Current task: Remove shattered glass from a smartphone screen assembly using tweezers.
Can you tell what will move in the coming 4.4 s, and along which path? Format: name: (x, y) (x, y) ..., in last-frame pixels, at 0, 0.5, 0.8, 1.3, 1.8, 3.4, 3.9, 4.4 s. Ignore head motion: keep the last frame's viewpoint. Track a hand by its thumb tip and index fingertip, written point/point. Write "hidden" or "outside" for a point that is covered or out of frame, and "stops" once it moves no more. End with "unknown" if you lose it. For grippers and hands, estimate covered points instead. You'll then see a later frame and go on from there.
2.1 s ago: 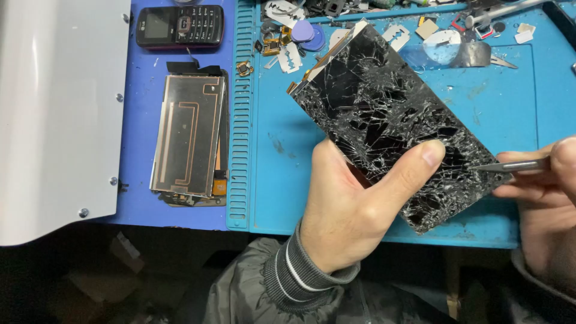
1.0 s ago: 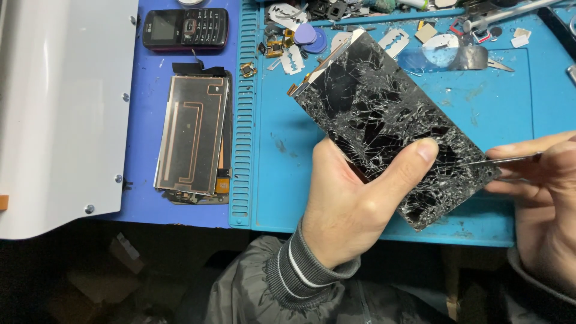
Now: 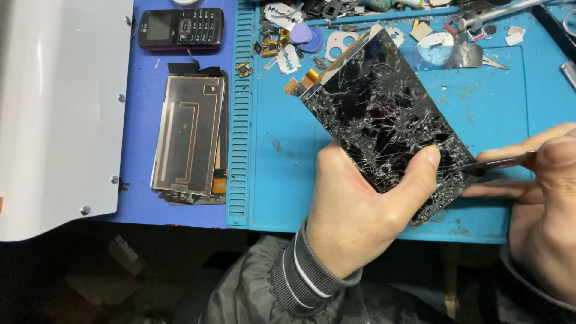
shattered black smartphone screen: (392, 128) (404, 129) (396, 131) (402, 137) (405, 141) (387, 127) (392, 128) (393, 126)
metal tweezers: (522, 158) (534, 160) (540, 158) (529, 148) (543, 135) (558, 137) (525, 163) (536, 155)
left hand: (431, 159)/(429, 148) (438, 165)/(438, 156) (424, 155)/(429, 138) (419, 149)/(427, 157) (417, 152)/(432, 148) (444, 159)/(448, 142) (444, 158)/(450, 143) (436, 165)/(437, 140)
right hand: (555, 151)/(520, 134) outside/(524, 149) outside/(523, 155) (561, 150)/(551, 152) outside/(547, 128) outside/(558, 133) (562, 172)/(536, 164) (568, 164)/(540, 155)

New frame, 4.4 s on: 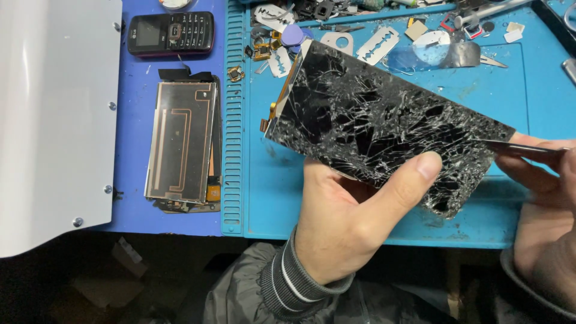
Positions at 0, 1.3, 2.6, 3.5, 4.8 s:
metal tweezers: (542, 150) (545, 153) (560, 130) outside (538, 142)
left hand: (430, 169)/(431, 143) (436, 173)/(434, 146) (424, 151)/(403, 119) (449, 155)/(441, 129) (448, 165)/(446, 138)
right hand: outside/(547, 151) outside/(553, 146) (527, 124)/(566, 112) (566, 132)/outside (566, 137)/(566, 120)

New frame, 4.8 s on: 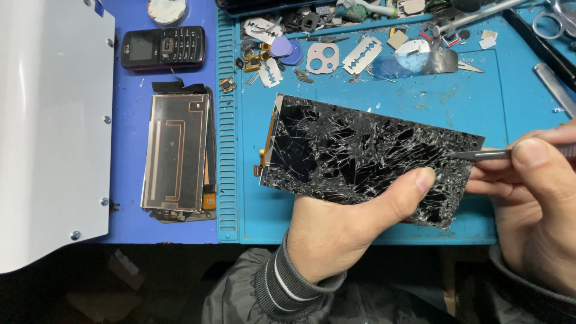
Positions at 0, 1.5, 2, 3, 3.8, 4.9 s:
metal tweezers: (511, 154) (519, 167) (520, 163) (520, 164) (542, 146) (509, 171)
left hand: (422, 184)/(419, 159) (410, 176)/(402, 136) (413, 180)/(408, 136) (410, 185)/(407, 141) (413, 188)/(413, 138) (414, 187)/(412, 144)
right hand: (534, 149)/(534, 133) (513, 171)/(529, 158) (537, 170)/(540, 154) (551, 168)/(520, 153) (572, 155)/(527, 139) (545, 174)/(514, 168)

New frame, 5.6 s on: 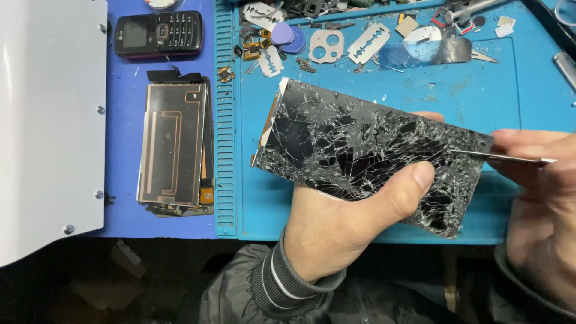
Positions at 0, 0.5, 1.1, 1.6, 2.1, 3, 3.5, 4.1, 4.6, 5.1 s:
shattered black smartphone screen: (370, 157) (375, 155) (380, 154) (373, 138) (370, 134) (374, 138) (372, 135) (379, 159) (373, 160) (370, 163)
metal tweezers: (527, 159) (543, 162) outside outside outside outside outside (550, 170) (524, 180) (526, 186)
left hand: (423, 176)/(429, 128) (428, 182)/(416, 131) (434, 182)/(412, 101) (422, 158)/(398, 87) (417, 151)/(405, 96) (424, 158)/(410, 99) (428, 156)/(410, 87) (425, 182)/(418, 143) (420, 194)/(415, 162) (419, 199)/(417, 167)
right hand: (542, 185)/(528, 149) (575, 166)/(532, 152) (574, 146)/outside (550, 128)/outside (528, 128)/(568, 116) outside outside outside/(558, 160) (558, 228)/(528, 170) (561, 208)/(532, 169)

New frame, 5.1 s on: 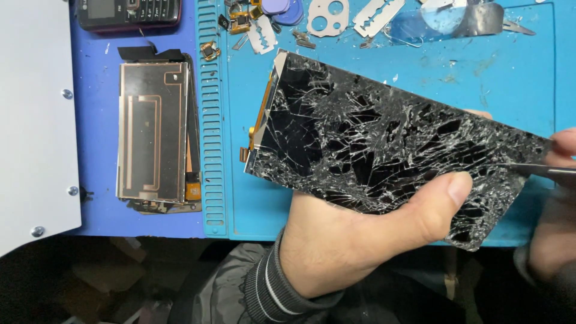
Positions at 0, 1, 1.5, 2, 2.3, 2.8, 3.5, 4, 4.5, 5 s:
metal tweezers: (553, 171) (565, 159) (562, 152) (563, 146) (571, 146) (569, 147) (564, 152) (566, 147) (574, 142) (567, 145)
left hand: (451, 197)/(447, 156) (461, 196)/(453, 154) (458, 192)/(452, 160) (463, 196)/(459, 170) (465, 205)/(468, 174) (459, 183)/(456, 136) (459, 187)/(456, 155) (464, 187)/(459, 152) (466, 189)/(462, 153) (461, 179)/(461, 146)
right hand: outside/(561, 151) outside/(548, 147) outside/(568, 161) outside/(571, 146) outside outside/(557, 141) outside/(554, 142) outside outside outside/(562, 136)

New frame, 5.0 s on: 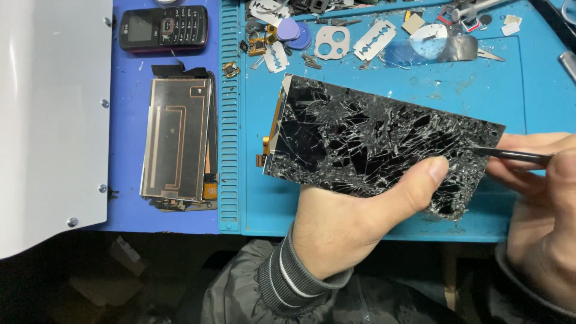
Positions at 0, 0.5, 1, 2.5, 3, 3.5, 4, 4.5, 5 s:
metal tweezers: (531, 157) (529, 159) (526, 157) (528, 146) (529, 148) (535, 136) (529, 151) (562, 136) (573, 122)
left hand: (434, 175)/(434, 151) (436, 180)/(434, 155) (436, 182)/(434, 158) (438, 178)/(434, 154) (442, 180)/(442, 162) (431, 175)/(428, 142) (429, 174)/(422, 147) (430, 180)/(424, 163) (436, 183)/(426, 157)
right hand: (575, 157)/(528, 150) (567, 156)/(528, 156) (560, 148)/(528, 160) (567, 136)/(543, 135) (565, 135)/(532, 155) outside/(549, 133) (570, 151)/(528, 146) outside/(558, 134) outside/(569, 123)

